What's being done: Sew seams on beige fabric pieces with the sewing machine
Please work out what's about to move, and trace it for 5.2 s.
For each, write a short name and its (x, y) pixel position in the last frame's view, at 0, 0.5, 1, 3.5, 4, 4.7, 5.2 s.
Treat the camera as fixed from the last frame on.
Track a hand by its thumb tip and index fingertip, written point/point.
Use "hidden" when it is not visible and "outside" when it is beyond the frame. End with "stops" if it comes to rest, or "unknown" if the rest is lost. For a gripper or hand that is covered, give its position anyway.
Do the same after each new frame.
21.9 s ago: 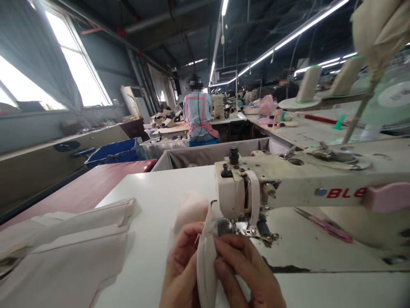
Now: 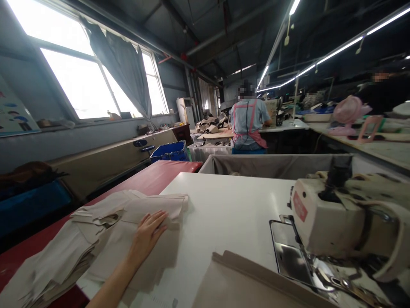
flat layered beige fabric panel: hidden hidden outside (279, 295) (279, 289) (250, 266) (251, 271)

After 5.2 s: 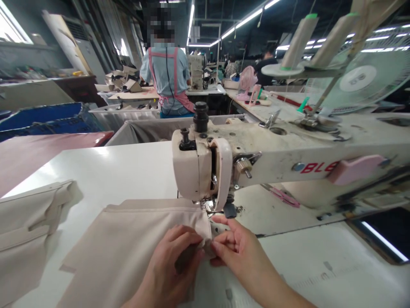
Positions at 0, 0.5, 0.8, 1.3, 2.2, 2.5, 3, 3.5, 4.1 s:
flat layered beige fabric panel: (135, 250) (137, 250) (137, 248) (138, 247) (134, 248) (135, 239) (141, 213) (158, 259) (158, 249)
left hand: (200, 248)/(203, 252) (211, 265)/(214, 258) (209, 265)/(214, 260) (209, 267)/(215, 263) (200, 253)/(207, 250) (193, 220)/(202, 216) unknown
right hand: (208, 245)/(210, 223) (204, 253)/(199, 259) (204, 255)/(197, 262) (205, 259)/(201, 268) (213, 260)/(204, 264) (212, 251)/(200, 255) (212, 234)/(198, 221) (223, 240)/(212, 220) (201, 238)/(198, 230)

